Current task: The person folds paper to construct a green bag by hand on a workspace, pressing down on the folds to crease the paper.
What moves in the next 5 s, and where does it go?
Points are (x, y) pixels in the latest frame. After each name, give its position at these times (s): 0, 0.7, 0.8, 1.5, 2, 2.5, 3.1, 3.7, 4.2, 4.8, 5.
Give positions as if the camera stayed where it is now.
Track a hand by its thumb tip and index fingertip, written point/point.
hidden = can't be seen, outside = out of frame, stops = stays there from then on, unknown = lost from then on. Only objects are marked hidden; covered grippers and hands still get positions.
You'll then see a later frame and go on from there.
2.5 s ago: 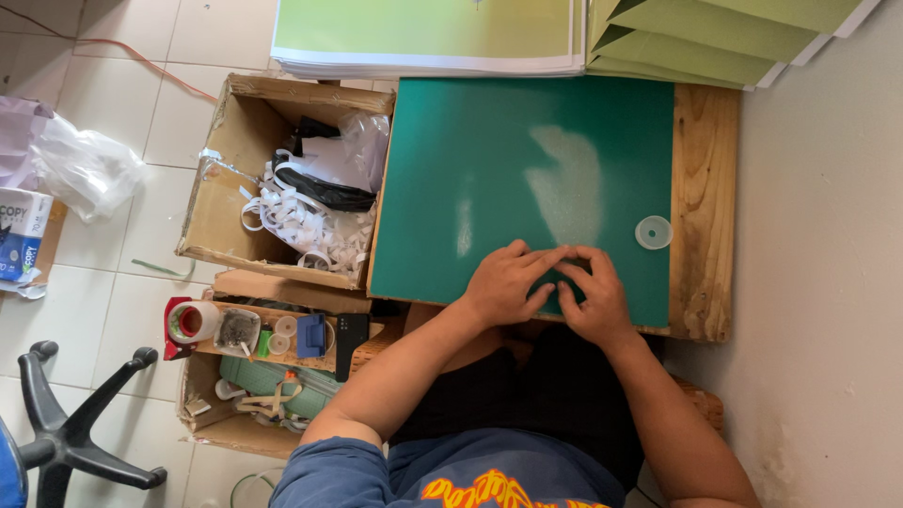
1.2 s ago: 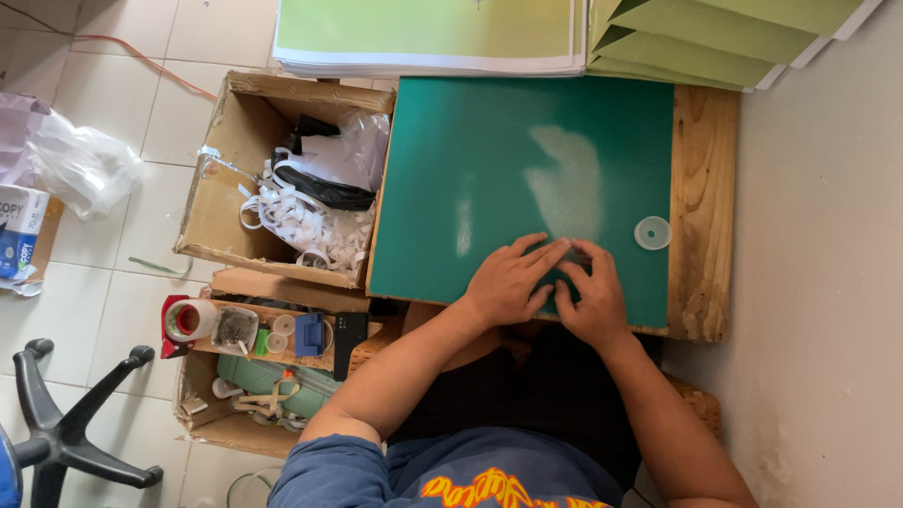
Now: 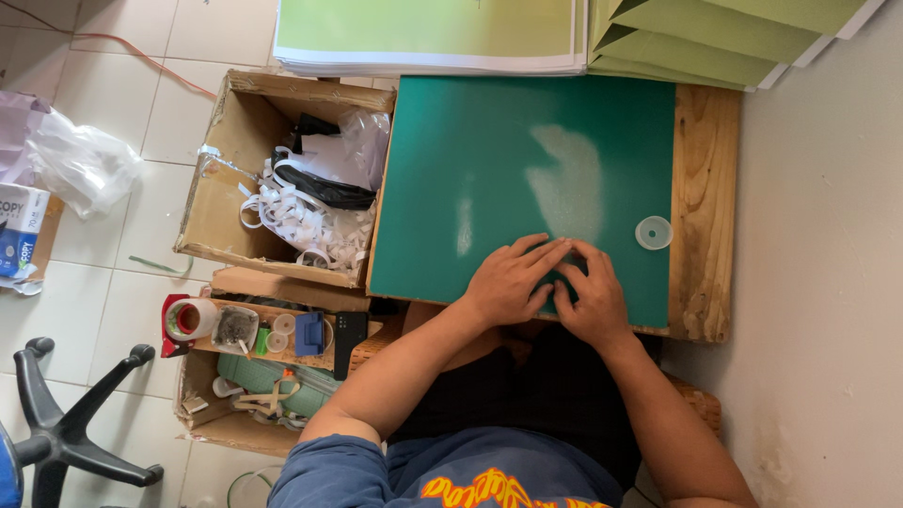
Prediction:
left hand: (548, 288)/(568, 242) (549, 286)/(566, 242) (548, 286)/(566, 242) (549, 285)/(565, 236) (547, 287)/(566, 240) (550, 284)/(565, 239) (557, 290)/(557, 268) (558, 292)/(562, 259) stops
right hand: (557, 281)/(554, 260) (558, 281)/(553, 262) (557, 282)/(553, 262) (557, 281)/(554, 261) (556, 280)/(553, 262) (554, 284)/(548, 265) (557, 293)/(549, 279) stops

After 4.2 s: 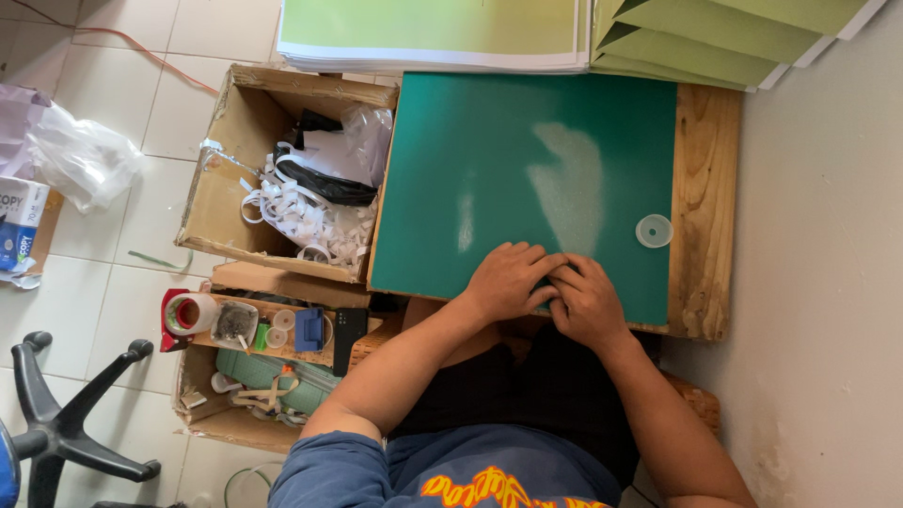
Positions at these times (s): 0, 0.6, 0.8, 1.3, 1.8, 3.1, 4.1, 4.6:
green paper bag with white interior: hidden hidden hidden hidden hidden hidden (440, 16) (446, 90)
left hand: (559, 290)/(562, 257) (558, 291)/(563, 256) (558, 291)/(563, 256) (557, 290)/(562, 257) (558, 290)/(562, 257) (558, 290)/(563, 257) (497, 105)/(496, 70) (472, 185)/(473, 182)
right hand: (555, 287)/(546, 272) (555, 287)/(546, 273) (554, 287)/(546, 272) (554, 287)/(546, 272) (555, 287)/(546, 272) (555, 287)/(546, 273) (649, 239)/(656, 214) (645, 247)/(655, 223)

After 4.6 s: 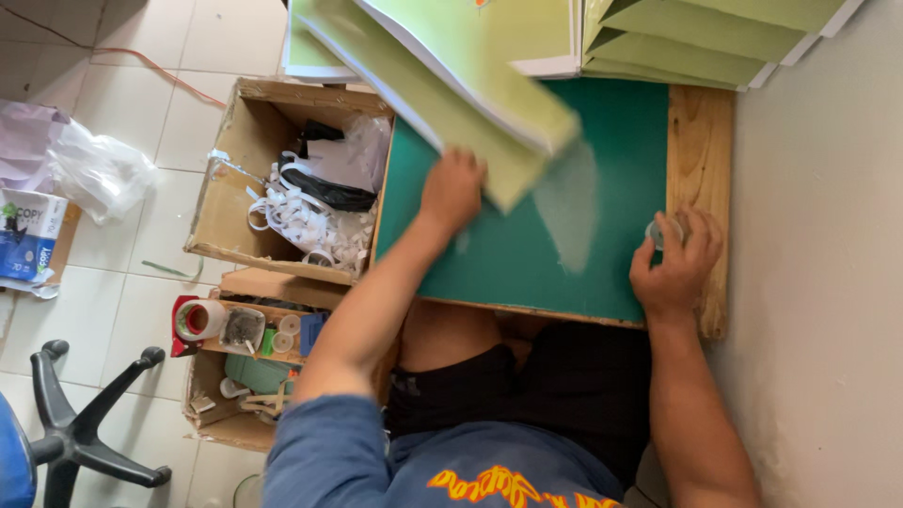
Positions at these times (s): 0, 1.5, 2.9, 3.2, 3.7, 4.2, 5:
round translucent plastic lid: (663, 233) (663, 233) (663, 233) (663, 233) (663, 233) (646, 229) (580, 182)
green paper bag with white interior: (449, 87) (523, 307) (535, 262) (535, 264) (527, 274) (520, 286) (517, 279)
left hand: (475, 182)/(477, 179) (521, 209)/(509, 156) (536, 207)/(552, 163) (539, 207)/(551, 161) (546, 211)/(549, 164) (538, 219)/(555, 151) (537, 219)/(550, 143)
right hand: (649, 242)/(659, 217) (548, 231)/(554, 224) (580, 208)/(564, 193) (579, 205)/(563, 191) (591, 218)/(584, 190) (635, 236)/(636, 227) (576, 205)/(565, 194)

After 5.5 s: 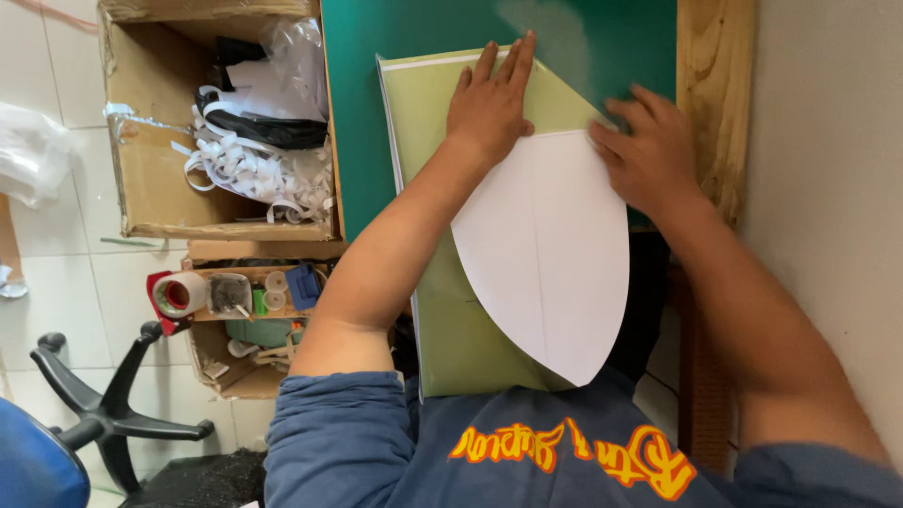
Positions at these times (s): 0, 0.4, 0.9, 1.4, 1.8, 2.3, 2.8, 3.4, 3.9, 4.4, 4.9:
round translucent plastic lid: (621, 116) (529, 51) (468, 142) (561, 145) (647, 147) (662, 146) stops
green paper bag with white interior: (511, 223) (526, 224) (523, 219) (522, 217) (512, 226) (518, 242) (547, 226) (543, 220) (533, 211) (528, 191) (527, 193)
left hand: (525, 133)/(528, 33) (496, 177)/(453, 100) (490, 187)/(427, 116) (490, 186)/(439, 124) (478, 184)/(448, 132) (419, 151)/(421, 106) (476, 338)/(482, 324) (525, 380)/(524, 366) (470, 112)/(495, 32) (479, 138)/(489, 57) (484, 120)/(487, 56)
right hand: (595, 141)/(586, 128) (521, 80)/(509, 74) (477, 144)/(461, 132) (505, 103)/(495, 92) (637, 169)/(636, 153) (624, 241)/(639, 247) (406, 132)/(384, 101) (476, 102)/(474, 71) (469, 132)/(479, 88) (540, 113)/(511, 91) (533, 114)/(510, 94)

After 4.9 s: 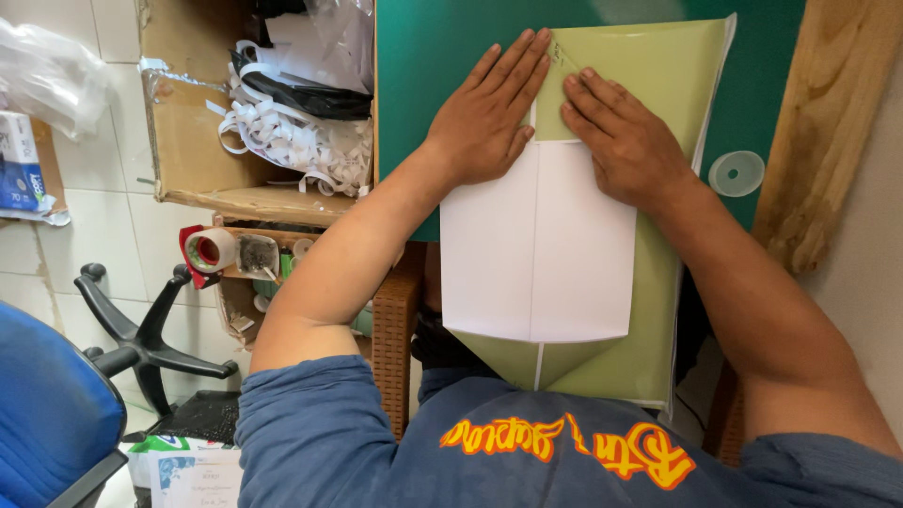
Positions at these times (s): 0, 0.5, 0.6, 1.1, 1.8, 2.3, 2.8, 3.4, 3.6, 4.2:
round translucent plastic lid: (736, 174) (659, 111) (643, 98) (565, 36) (559, 30) (559, 45) (507, 72) (611, 88) (658, 164) (776, 202)
green paper bag with white interior: (569, 219) (562, 229) (564, 227) (564, 226) (564, 228) (566, 233) (565, 241) (563, 241) (563, 238) (556, 197)
left hand: (531, 127)/(545, 53) (535, 138)/(540, 57) (536, 141)/(540, 59) (540, 144)/(528, 19) (542, 144)/(523, 23) (543, 147)/(505, 36) (492, 227)/(401, 148) (482, 214)/(439, 149) (510, 205)/(473, 124) (527, 206)/(444, 146)
right hand: (591, 129)/(567, 104) (708, 209)/(711, 167) (712, 225)/(701, 189) (549, 89)/(538, 68) (570, 74)/(549, 57) (565, 85)/(546, 74) (489, 112)/(487, 104) (602, 130)/(583, 115) (639, 196)/(632, 183) (723, 240)/(712, 228)

